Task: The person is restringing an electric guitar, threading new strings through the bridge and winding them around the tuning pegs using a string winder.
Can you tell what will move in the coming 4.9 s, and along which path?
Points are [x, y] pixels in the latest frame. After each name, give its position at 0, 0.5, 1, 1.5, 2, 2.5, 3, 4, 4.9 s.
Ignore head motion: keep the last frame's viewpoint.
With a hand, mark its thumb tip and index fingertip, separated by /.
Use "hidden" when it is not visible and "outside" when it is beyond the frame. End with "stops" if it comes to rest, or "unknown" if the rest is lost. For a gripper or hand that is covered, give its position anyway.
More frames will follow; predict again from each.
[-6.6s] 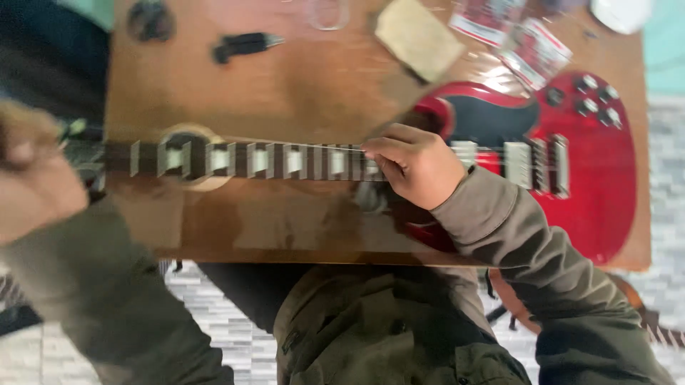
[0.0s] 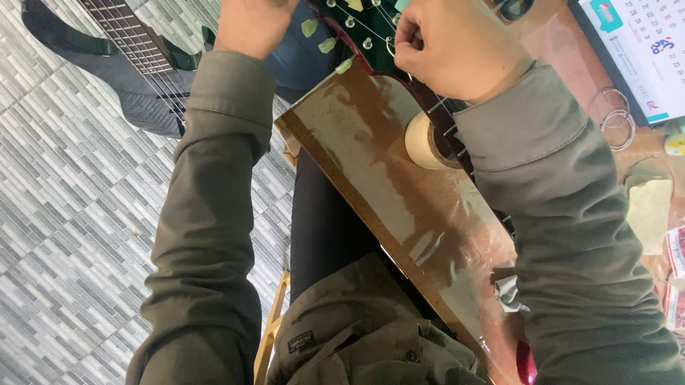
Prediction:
black string winder: hidden [543, 87] [543, 87] [548, 66] [294, 29] [270, 5] [238, 12] [283, 40] [287, 40]
long uncoiled guitar string: [390, 43] [363, 23] [369, 42] [366, 31] hidden hidden hidden hidden [344, 14]
right hand: [407, 44]/[412, 61] [379, 32]/[382, 38] [520, 51]/[528, 52] [536, 87]/[550, 66] [294, 48]/[307, 39] [284, 14]/[302, 18] outside outside outside

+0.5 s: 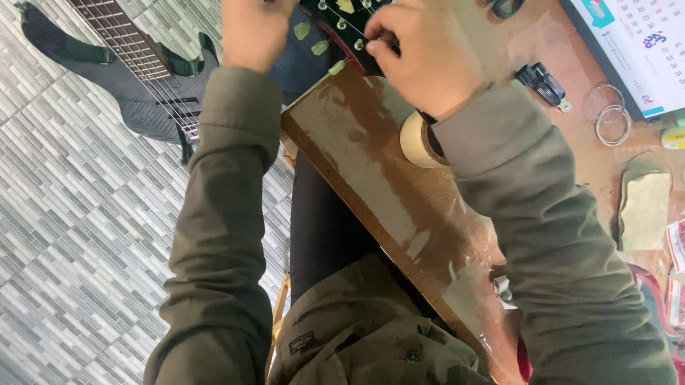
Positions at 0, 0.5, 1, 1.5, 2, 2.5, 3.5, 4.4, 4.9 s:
black string winder: [542, 84] [542, 84] [540, 66] [285, 40] [259, 16] [231, 24] [277, 48] [280, 48] [287, 54]
long uncoiled guitar string: [355, 29] [362, 48] [358, 37] hidden hidden hidden hidden [335, 21] [337, 22]
right hand: [371, 37]/[375, 44] [513, 52]/[522, 53] [531, 87]/[544, 66] [288, 55]/[300, 46] [278, 23]/[295, 26] [292, 4]/outside outside outside outside

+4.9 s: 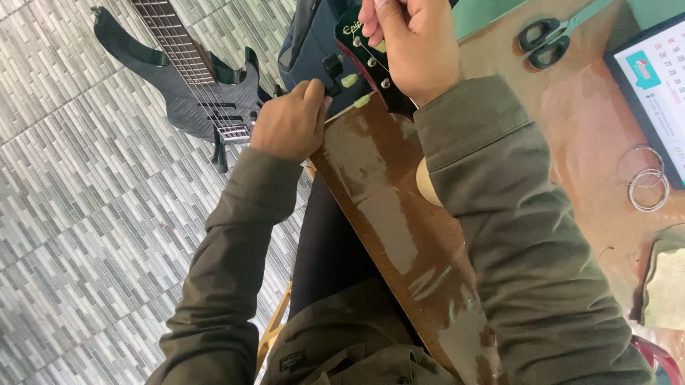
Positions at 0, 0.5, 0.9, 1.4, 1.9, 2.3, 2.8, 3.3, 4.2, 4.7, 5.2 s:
black string winder: [326, 81] [323, 76] [315, 55] [312, 51] [314, 49] [322, 80] [323, 77] [308, 58] [316, 63] [307, 50] [316, 68]
long uncoiled guitar string: [377, 59] [375, 56] [383, 62] [382, 63] [383, 65] stops
left hand: [326, 96]/[314, 105] [306, 97]/[310, 96] [301, 63]/[299, 61] [300, 57]/[293, 64] [305, 51]/[292, 60] [308, 89]/[311, 98] [310, 86]/[304, 98] [301, 63]/[288, 72] [301, 68]/[306, 73] [302, 58]/[294, 54] [309, 70]/[309, 77]
right hand: outside/[367, 20] outside/[373, 10] outside/[380, 10] outside/[383, 14] unknown

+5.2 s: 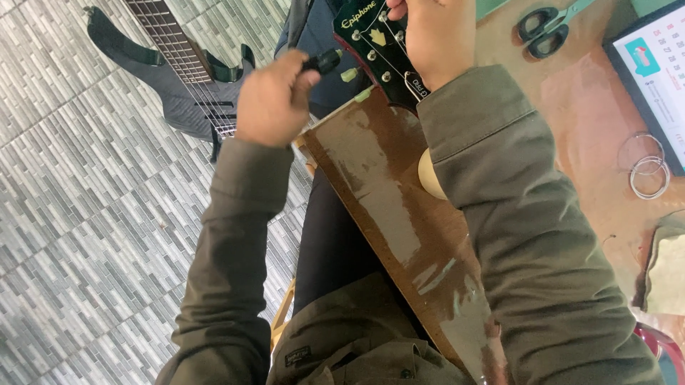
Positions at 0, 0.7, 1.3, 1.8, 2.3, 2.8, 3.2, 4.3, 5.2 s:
black string winder: [316, 64] [274, 90] [568, 280] outside outside outside outside outside outside
long uncoiled guitar string: [389, 62] [395, 67] [583, 316] outside [602, 381] outside [606, 383] [594, 371] outside
left hand: [308, 66]/[308, 74] [272, 88]/[267, 80] [568, 283]/[562, 285] outside outside outside outside outside outside

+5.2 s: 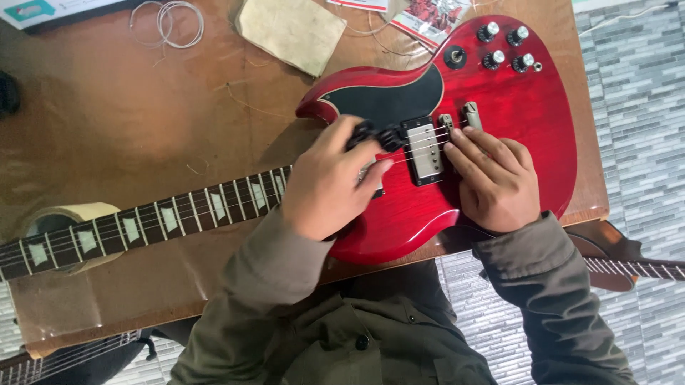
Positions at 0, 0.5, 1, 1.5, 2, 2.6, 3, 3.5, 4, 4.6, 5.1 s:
black string winder: [374, 136] [133, 255] outside outside outside outside outside outside outside [130, 111] [128, 121]
long uncoiled guitar string: [399, 161] [307, 182] [60, 218] [53, 220] [52, 226] [50, 227] [46, 229] [40, 231] [236, 184] stops
left hand: [381, 162]/[377, 157] [139, 268]/[162, 276] outside outside outside outside outside outside [28, 253]/outside [93, 195]/[96, 200] [94, 194]/[103, 207]
right hand: [470, 167]/[443, 148] [326, 204]/[305, 196] [41, 299]/[10, 301] outside outside outside outside outside outside [122, 67]/[131, 77] [136, 52]/[146, 45]

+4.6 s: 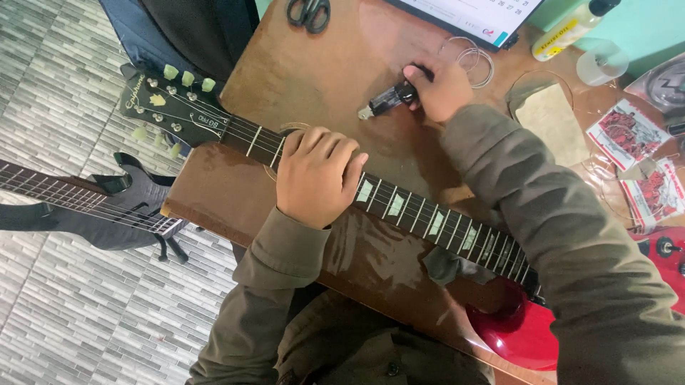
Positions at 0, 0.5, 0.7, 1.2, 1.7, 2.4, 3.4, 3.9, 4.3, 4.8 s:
black string winder: [390, 99] [375, 102] stops
coiled guitar string: [458, 56] [458, 56] [456, 52] [475, 93] [572, 320] [648, 384] [609, 357] [605, 366] [589, 359] [618, 354]
left hand: [361, 152]/[354, 155] [362, 152]/[350, 162] [361, 150]/[351, 163] [392, 154]/[398, 133] [583, 296]/[588, 300] [641, 354]/[637, 359] [602, 332]/[602, 318] [602, 344]/[611, 327] [584, 335]/[587, 339] [594, 325]/[598, 302]
right hand: [409, 68]/[405, 77] [420, 63]/[424, 61] [445, 64]/[452, 58] [487, 118]/[484, 123] [602, 325]/[582, 319] [672, 372]/[680, 367] [616, 378]/[644, 366] [634, 364]/[610, 356] [610, 362]/[595, 350] [640, 361]/[623, 348]

